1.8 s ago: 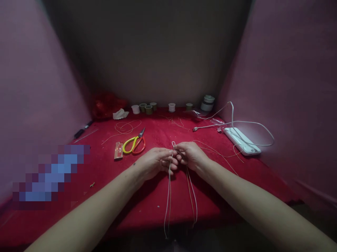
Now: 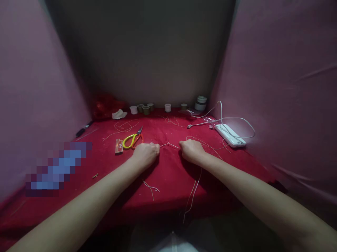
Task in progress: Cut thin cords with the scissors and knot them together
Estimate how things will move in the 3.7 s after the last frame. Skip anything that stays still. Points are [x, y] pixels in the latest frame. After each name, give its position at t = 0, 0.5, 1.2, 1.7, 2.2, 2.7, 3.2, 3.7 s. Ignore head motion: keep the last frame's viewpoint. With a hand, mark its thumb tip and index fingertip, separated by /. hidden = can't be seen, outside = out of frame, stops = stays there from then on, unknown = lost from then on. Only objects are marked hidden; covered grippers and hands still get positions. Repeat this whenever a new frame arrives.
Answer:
thin tan cord: [210, 146] [210, 146] [210, 146] [210, 146] [210, 146] [194, 139] [194, 137] [189, 128]
left hand: [154, 149]/[154, 151] [153, 167]/[149, 173] [163, 230]/[169, 242] outside [164, 200]/[168, 200] [177, 138]/[179, 139] [181, 133]/[181, 132] [191, 128]/[194, 128]
right hand: [184, 150]/[182, 149] [185, 162]/[187, 166] [195, 231]/[194, 230] outside [202, 147]/[199, 144] [198, 128]/[197, 129] [199, 134]/[198, 134] [192, 119]/[190, 118]

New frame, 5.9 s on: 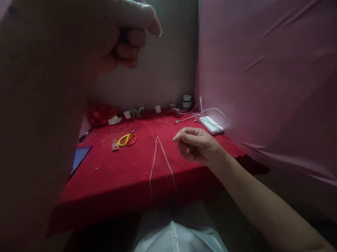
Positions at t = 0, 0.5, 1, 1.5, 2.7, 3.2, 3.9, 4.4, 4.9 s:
thin tan cord: [173, 112] [178, 131] [161, 132] [157, 127] [139, 126] [123, 157] [130, 154] [133, 158] [132, 155]
right hand: [181, 136]/[176, 141] [175, 163]/[160, 145] [164, 191]/[165, 193] [168, 177]/[170, 179] [174, 150]/[172, 152] [177, 142]/[176, 149] [171, 135]/[169, 142] [166, 128]/[168, 117] [163, 126]/[162, 127]

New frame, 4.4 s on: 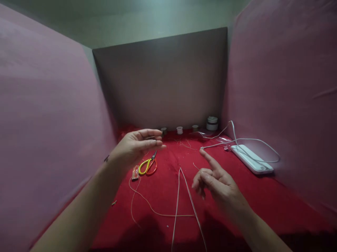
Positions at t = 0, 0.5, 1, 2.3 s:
thin tan cord: [161, 214] [163, 218] [164, 217] [171, 220]
left hand: [158, 143]/[159, 133] [173, 156]/[175, 153] [186, 166]/[189, 171] [193, 174]/[200, 170]
right hand: [203, 171]/[201, 152] [201, 173]/[198, 171] [194, 169]/[191, 170] [194, 175]/[188, 176]

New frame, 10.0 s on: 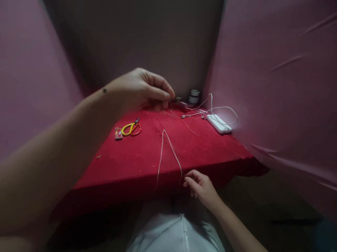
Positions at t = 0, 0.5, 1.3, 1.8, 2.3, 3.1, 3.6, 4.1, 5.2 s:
thin tan cord: [175, 133] [167, 134] [167, 134] [166, 128] [173, 125] [171, 131] [172, 127] [174, 123] hidden
left hand: [169, 99]/[174, 98] [165, 125]/[167, 124] [166, 129]/[168, 128] [166, 121]/[169, 121] [175, 123]/[179, 119] [168, 124]/[169, 122] [167, 122]/[170, 118] [171, 124]/[174, 120] [158, 121]/[157, 121]
right hand: [186, 179]/[185, 180] [191, 187]/[185, 185] [191, 190]/[186, 188] [196, 181]/[192, 182] [175, 131]/[175, 127] [178, 135]/[179, 137] [179, 136]/[180, 138] [173, 130]/[173, 124] [231, 31]/[231, 29]

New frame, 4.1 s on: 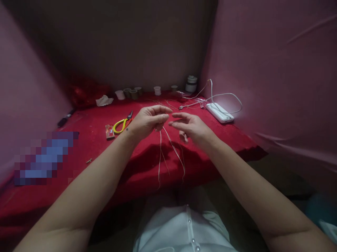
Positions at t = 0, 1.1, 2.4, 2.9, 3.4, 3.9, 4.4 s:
thin tan cord: [172, 115] hidden [205, 118] stops
spool of green cord: [134, 94] [134, 94] [133, 92] [164, 100] [171, 105] [171, 110] [170, 113]
left hand: [169, 117]/[172, 112] [153, 114]/[152, 114] [138, 94]/[135, 92] [165, 99]/[164, 96] [173, 107]/[171, 104] [170, 100]/[170, 101] [169, 105]/[169, 107]
right hand: [172, 125]/[171, 117] outside [181, 108]/[176, 106] [176, 108]/[174, 98] [171, 111]/[167, 105] [171, 113]/[165, 114] [168, 120]/[165, 115]

